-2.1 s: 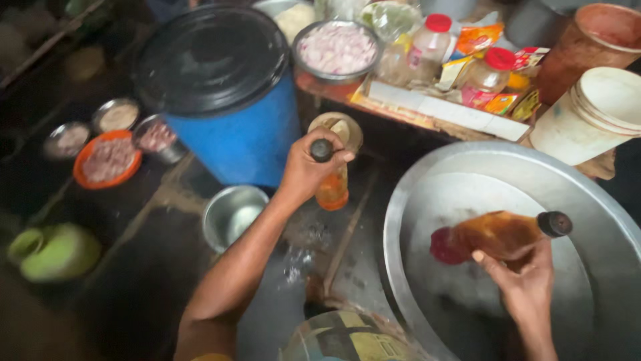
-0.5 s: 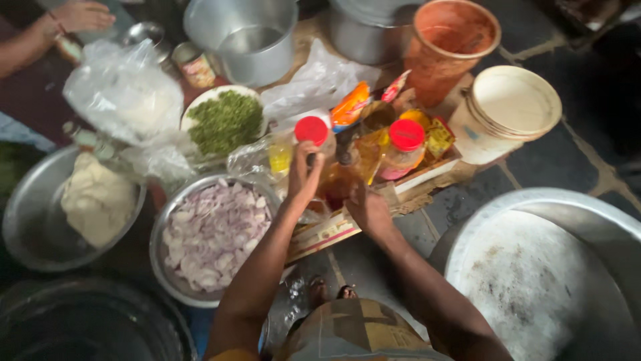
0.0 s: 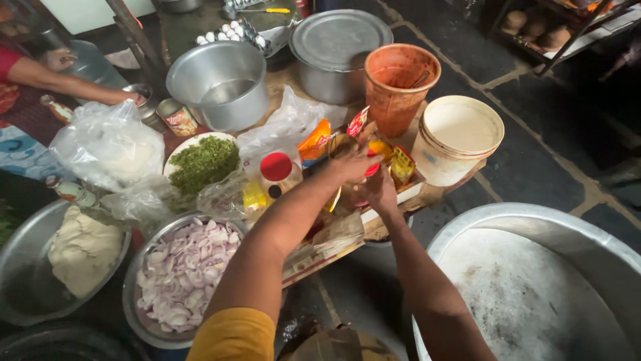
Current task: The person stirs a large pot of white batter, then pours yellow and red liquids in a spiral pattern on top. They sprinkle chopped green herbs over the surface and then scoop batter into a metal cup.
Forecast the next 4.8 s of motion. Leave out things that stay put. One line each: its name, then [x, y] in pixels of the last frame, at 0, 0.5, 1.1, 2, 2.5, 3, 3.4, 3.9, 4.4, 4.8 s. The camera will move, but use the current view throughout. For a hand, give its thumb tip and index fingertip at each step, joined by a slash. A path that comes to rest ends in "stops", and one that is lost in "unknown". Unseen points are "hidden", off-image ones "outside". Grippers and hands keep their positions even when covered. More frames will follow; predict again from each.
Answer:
left hand: [363, 180]/[385, 153] [383, 147]/[371, 149] [373, 185]/[386, 166] [378, 177]/[387, 170] [364, 187]/[369, 166] [372, 182]/[375, 145] [386, 182]/[384, 168] [313, 168]/[304, 150] [222, 179]/[190, 162] [221, 172]/[201, 157]
right hand: [357, 186]/[377, 161] [363, 191]/[378, 170] [381, 186]/[375, 179] [369, 189]/[368, 186] [371, 176]/[371, 175] [399, 153]/[396, 147] [413, 161]/[414, 153] [418, 155]/[416, 149] [421, 151]/[422, 147] [426, 143]/[425, 138]

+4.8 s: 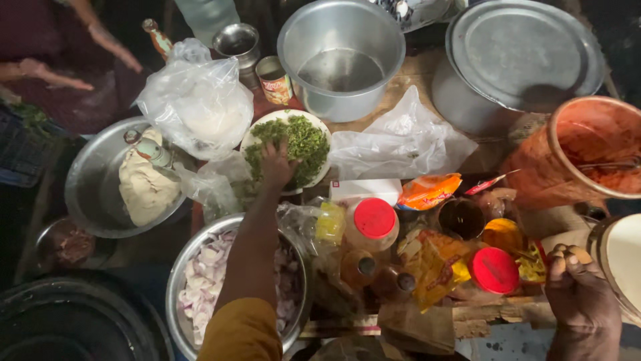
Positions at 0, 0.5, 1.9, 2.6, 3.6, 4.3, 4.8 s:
handful of chopped green herbs: hidden [261, 152] outside outside outside outside outside
left hand: [298, 161]/[283, 138] [255, 125]/[262, 122] outside outside outside outside outside
right hand: [575, 257]/[577, 250] [561, 251]/[566, 250] outside outside outside outside outside

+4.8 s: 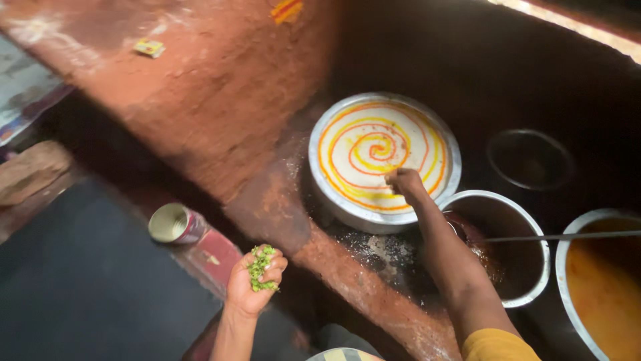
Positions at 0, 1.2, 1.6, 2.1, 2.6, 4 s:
handful of chopped green herbs: [262, 269] [261, 208] [267, 214] [284, 209] [298, 215] [304, 200]
left hand: [253, 256]/[257, 253] [259, 198]/[261, 199] [268, 203]/[270, 203] [285, 199]/[285, 201] [299, 204]/[300, 205] [306, 187]/[310, 188]
right hand: [386, 174]/[389, 177] [369, 132]/[370, 135] [404, 117]/[401, 119] [426, 144]/[429, 140] [445, 190]/[444, 181] [407, 171]/[406, 171]

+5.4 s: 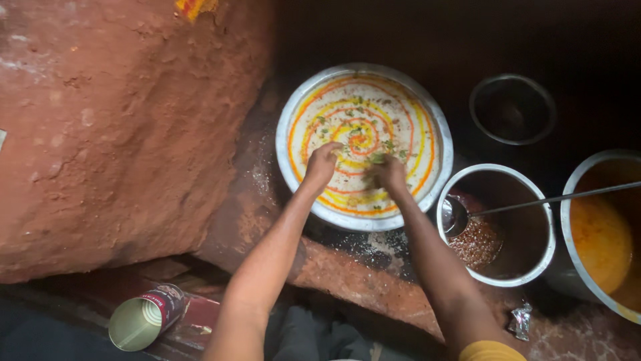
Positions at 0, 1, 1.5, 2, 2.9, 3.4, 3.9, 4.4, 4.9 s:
handful of chopped green herbs: [338, 152] [333, 168] hidden hidden hidden hidden hidden hidden hidden
left hand: [335, 152]/[339, 145] [332, 171]/[332, 161] [326, 180]/[324, 167] [303, 174]/[304, 169] [307, 166]/[308, 162] [282, 175]/[281, 171] [286, 193]/[286, 190] [290, 192]/[290, 189] [349, 152]/[341, 143]
right hand: [372, 166]/[374, 161] [435, 111]/[435, 108] [389, 90]/[389, 86] [384, 85]/[384, 78] [420, 128]/[425, 123] [333, 122]/[328, 119] [321, 97]/[323, 92] [375, 71]/[377, 72] [392, 165]/[406, 139]

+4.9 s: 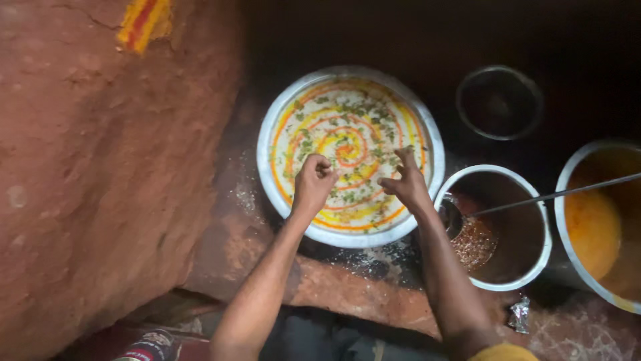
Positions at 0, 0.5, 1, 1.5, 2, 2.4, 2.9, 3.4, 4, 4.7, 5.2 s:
left hand: [336, 169]/[327, 160] [360, 201]/[346, 161] [292, 281]/[282, 284] [387, 296]/[362, 248] outside outside outside outside outside outside outside
right hand: [383, 176]/[395, 148] [378, 202]/[395, 179] [388, 217]/[404, 192] [395, 329]/[398, 312] outside outside outside outside outside outside outside

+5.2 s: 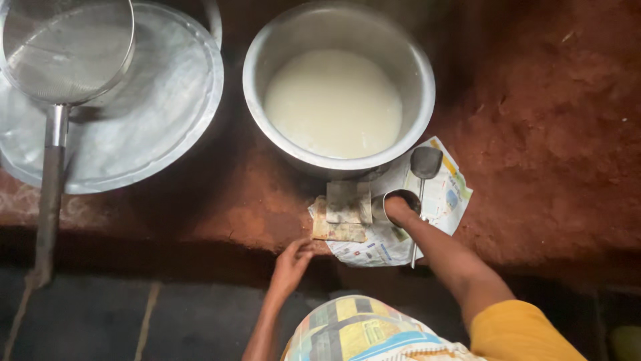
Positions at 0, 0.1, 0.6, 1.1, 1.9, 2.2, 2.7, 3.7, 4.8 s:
steel mug with handle: [398, 208] [398, 208] [398, 208] [398, 208] [397, 208] [406, 200] [372, 115] [351, 48] hidden
left hand: [309, 253]/[307, 241] [323, 248]/[321, 234] [398, 218]/[393, 216] [397, 198]/[399, 200] [305, 196]/[303, 185] [229, 229]/[230, 223] [222, 240]/[223, 236] [244, 308]/[245, 310] outside
right hand: [383, 213]/[387, 211] [386, 208]/[389, 207] [416, 202]/[411, 196] [400, 211]/[399, 197] [413, 217]/[416, 224] [430, 205]/[432, 209] [406, 80]/[406, 85] [379, 93]/[381, 99] [223, 125]/[225, 131]

